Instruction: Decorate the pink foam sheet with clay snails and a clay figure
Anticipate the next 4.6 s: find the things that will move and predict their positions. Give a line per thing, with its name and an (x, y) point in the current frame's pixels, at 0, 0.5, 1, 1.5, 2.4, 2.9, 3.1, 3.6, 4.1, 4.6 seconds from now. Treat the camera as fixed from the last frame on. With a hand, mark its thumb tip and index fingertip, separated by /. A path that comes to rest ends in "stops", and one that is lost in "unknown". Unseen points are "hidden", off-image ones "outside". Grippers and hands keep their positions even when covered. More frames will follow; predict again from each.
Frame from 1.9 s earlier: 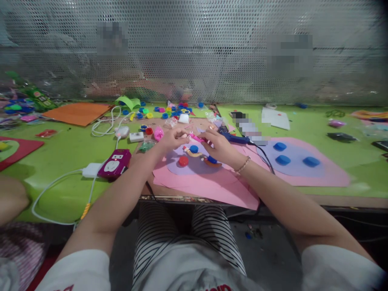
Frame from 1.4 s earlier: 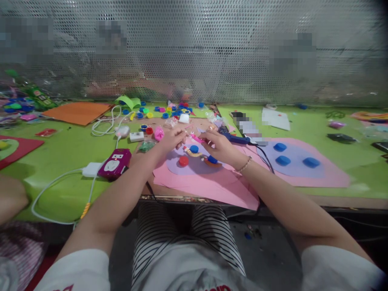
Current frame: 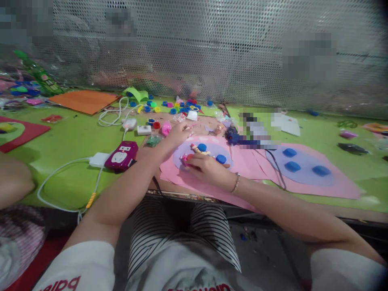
left hand: (192, 131)/(192, 131) (190, 132)/(191, 131) (191, 132)/(189, 133) (178, 159)/(181, 151) (182, 156)/(184, 151) stops
right hand: (186, 168)/(186, 170) (192, 168)/(186, 168) (197, 166)/(186, 168) (196, 168)/(188, 169) (199, 167)/(186, 165) (197, 167)/(186, 164) (197, 167)/(186, 164) (197, 167)/(186, 163) stops

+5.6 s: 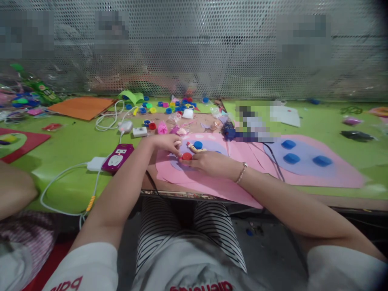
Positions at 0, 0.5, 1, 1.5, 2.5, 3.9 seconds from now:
left hand: (180, 157)/(177, 150) (180, 155)/(177, 150) (179, 155)/(176, 149) (180, 155)/(175, 148) (180, 156)/(177, 150) (182, 128)/(177, 136)
right hand: (196, 166)/(182, 162) (194, 167)/(181, 162) (194, 167)/(181, 161) (194, 167)/(182, 161) (192, 162)/(186, 154) (193, 156)/(188, 149)

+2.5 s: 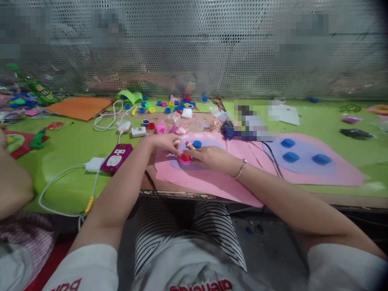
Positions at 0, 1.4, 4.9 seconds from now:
left hand: (180, 156)/(177, 149) (181, 127)/(177, 135) unknown

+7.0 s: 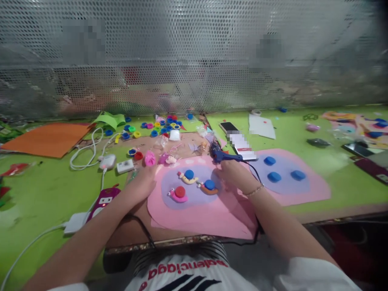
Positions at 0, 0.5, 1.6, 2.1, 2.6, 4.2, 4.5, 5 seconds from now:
pink foam sheet with purple ovals: (244, 179) (244, 179) (241, 180) (241, 180) hidden (209, 178) (208, 178) (206, 178)
dark blue glue gun: (224, 155) (223, 154) (219, 156) (233, 147) (273, 145) (302, 167) (307, 173) (307, 173)
smartphone with lit screen: (242, 146) (242, 146) (242, 146) (242, 146) (242, 146) (242, 146) (236, 146) (233, 147)
cream clay roll: (159, 168) (158, 170) (151, 161) (149, 161) hidden (130, 158) (128, 160) (133, 162)
left hand: (155, 178)/(161, 169) (155, 177)/(154, 176) (160, 175)/(155, 161) (155, 175)/(152, 157) unknown
right hand: (218, 169)/(223, 172) (230, 160)/(228, 151) (227, 162)/(225, 157) (239, 156)/(234, 151) (271, 154)/(273, 154) (303, 169)/(300, 167) (231, 144)/(248, 133) (219, 140)/(242, 127)

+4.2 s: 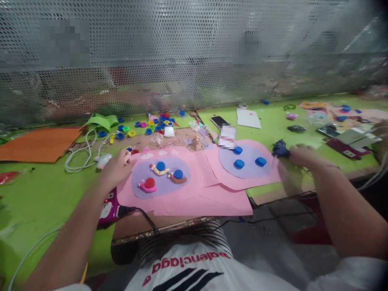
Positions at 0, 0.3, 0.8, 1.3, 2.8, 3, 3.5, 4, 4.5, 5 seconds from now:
pink foam sheet with purple ovals: (204, 168) (203, 168) (200, 168) (200, 168) (205, 174) (205, 173) (191, 175) (177, 168) (173, 170) (173, 171)
smartphone with lit screen: (227, 137) (226, 137) (223, 139) (220, 124) (224, 126) stops
cream clay roll: (127, 158) (124, 159) (128, 161) (125, 161) (120, 164) (121, 155) (58, 144) hidden hidden hidden
small magenta and cream clay figure: hidden hidden hidden hidden hidden hidden hidden (167, 155) (169, 153) (174, 148)
left hand: (134, 161)/(129, 157) (130, 161)/(127, 158) (131, 164)/(129, 160) (130, 163)/(128, 162) (128, 172)/(122, 168) (133, 163)/(125, 160) (89, 153)/(74, 152) (141, 188)/(141, 188) (178, 205)/(183, 194) (179, 202)/(183, 195)
right hand: (285, 152)/(283, 151) (222, 136)/(236, 125) (211, 134)/(231, 120) (212, 127)/(223, 109) (193, 196)/(181, 181) (202, 200)/(196, 181) (214, 197)/(207, 183) (175, 172)/(165, 166) (171, 171)/(163, 163) (178, 159)/(174, 155)

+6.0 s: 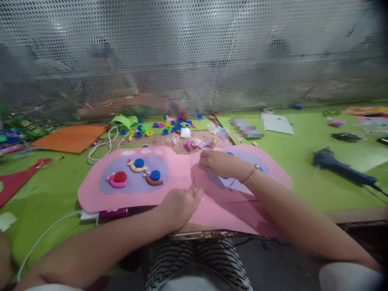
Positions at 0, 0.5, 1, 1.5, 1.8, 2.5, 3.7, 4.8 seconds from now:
cream clay roll: hidden hidden hidden hidden hidden (207, 198) (211, 209) (197, 182)
left hand: (193, 202)/(195, 199) (194, 193)/(192, 194) (196, 193)/(196, 195) (197, 191)/(196, 193) (196, 190)/(194, 191) (202, 200)/(201, 205) (203, 210)/(203, 210) (200, 187)/(198, 189)
right hand: (200, 168)/(203, 169) (194, 189)/(201, 185) (195, 190)/(203, 185) (197, 186)/(205, 181) (197, 184)/(205, 180) (196, 168)/(193, 170) (165, 158)/(161, 156) (204, 176)/(192, 171)

